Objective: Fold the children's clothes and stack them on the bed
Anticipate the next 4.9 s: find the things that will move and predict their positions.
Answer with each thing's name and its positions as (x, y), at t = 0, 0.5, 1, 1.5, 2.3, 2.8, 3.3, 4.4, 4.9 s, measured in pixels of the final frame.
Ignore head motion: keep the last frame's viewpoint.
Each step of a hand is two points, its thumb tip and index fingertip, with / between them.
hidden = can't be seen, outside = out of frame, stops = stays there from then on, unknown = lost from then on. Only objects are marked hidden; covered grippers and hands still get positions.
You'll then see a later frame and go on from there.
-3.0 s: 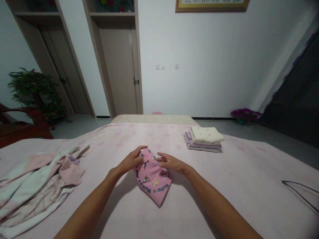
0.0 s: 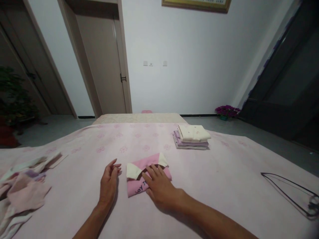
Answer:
left hand: (117, 166)/(117, 161) (151, 173)/(154, 164) (150, 149)/(151, 147) (136, 176)/(139, 164) (128, 166)/(126, 170) (130, 169)/(129, 171) (129, 166)/(129, 170) (130, 178)/(136, 172) (128, 183)/(130, 181)
right hand: (150, 186)/(142, 170) (170, 162)/(167, 155) (172, 160)/(169, 155) (164, 155)/(163, 148) (168, 157)/(167, 158) (164, 159)/(164, 160) (164, 157)/(163, 159) (168, 167)/(160, 165) (169, 169)/(165, 168)

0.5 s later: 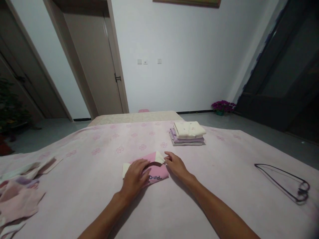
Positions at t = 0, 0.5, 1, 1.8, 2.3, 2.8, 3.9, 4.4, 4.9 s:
pink printed child's shirt: (148, 170) (149, 171) (147, 170) (145, 169) (144, 168) (144, 168) (144, 168) (144, 176) (142, 168)
left hand: (147, 171)/(150, 162) (146, 147)/(147, 146) (132, 175)/(135, 163) (124, 165)/(122, 169) (126, 168)/(125, 171) (125, 165)/(125, 169) (126, 177)/(132, 171) (124, 183)/(126, 180) (131, 171)/(126, 178)
right hand: (166, 159)/(163, 152) (168, 157)/(165, 152) (160, 152)/(159, 145) (164, 154)/(164, 155) (160, 156)/(161, 158) (160, 154)/(159, 157) (164, 164)/(157, 162) (165, 166)/(161, 165) (158, 158)/(157, 155)

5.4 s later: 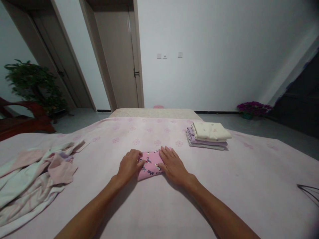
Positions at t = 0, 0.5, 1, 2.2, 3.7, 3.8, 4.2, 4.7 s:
pink printed child's shirt: (153, 163) (157, 163) (160, 151) (161, 174) (191, 157) (195, 153) (208, 130) (213, 129)
left hand: (141, 159)/(140, 157) (142, 158)/(137, 160) (138, 157)/(139, 156) (142, 169)/(140, 163) (140, 168)/(141, 164) (140, 168)/(141, 164) (140, 171)/(142, 168) (139, 172)/(142, 170)
right hand: (161, 163)/(160, 151) (169, 155)/(171, 151) (174, 156)/(174, 152) (188, 178)/(181, 177) (198, 148)/(189, 147) (202, 147)/(194, 144) (215, 127)/(211, 122) (218, 126)/(218, 120)

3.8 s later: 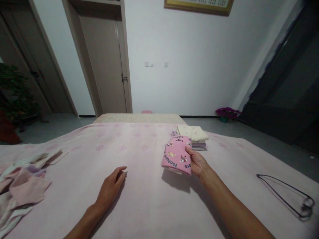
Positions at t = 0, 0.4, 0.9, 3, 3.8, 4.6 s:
pink printed child's shirt: (177, 155) (188, 133) (194, 132) (196, 131) (195, 128) (193, 130)
left hand: (125, 174)/(127, 171) (125, 178)/(128, 174) (125, 179)/(128, 176) (126, 180)/(130, 179) stops
right hand: (183, 149)/(177, 147) (194, 131)/(191, 126) (197, 129)/(197, 124) (203, 139)/(205, 137) (195, 123)/(193, 123) (189, 125)/(189, 121)

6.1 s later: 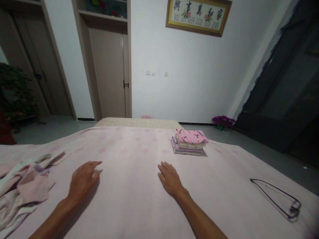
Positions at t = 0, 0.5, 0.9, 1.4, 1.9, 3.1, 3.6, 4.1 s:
white shirt with pink sleeves: (26, 181) outside outside outside (108, 194) (108, 198) (112, 195) (130, 182)
left hand: (98, 170)/(101, 163) (25, 178)/(13, 173) (18, 172)/(6, 173) (52, 150)/(61, 152) (117, 181)/(121, 175) (85, 171)/(82, 168) (118, 178)/(122, 172) (114, 194)/(114, 188)
right hand: (160, 174)/(158, 167) (160, 173)/(158, 166) (160, 172)/(158, 166) (160, 172)/(158, 166) (161, 172)/(159, 166) (147, 186)/(142, 180) (128, 187)/(121, 167) (172, 162)/(167, 156)

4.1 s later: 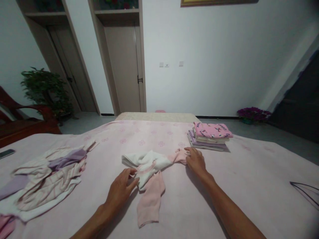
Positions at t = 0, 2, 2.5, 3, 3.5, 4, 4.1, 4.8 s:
white shirt with pink sleeves: (150, 170) (173, 169) (162, 177) stops
left hand: (137, 178)/(136, 174) (128, 121)/(124, 126) (136, 145)/(135, 147) (159, 161)/(159, 153) stops
right hand: (189, 156)/(185, 149) (205, 123)/(207, 128) (180, 144)/(181, 145) unknown

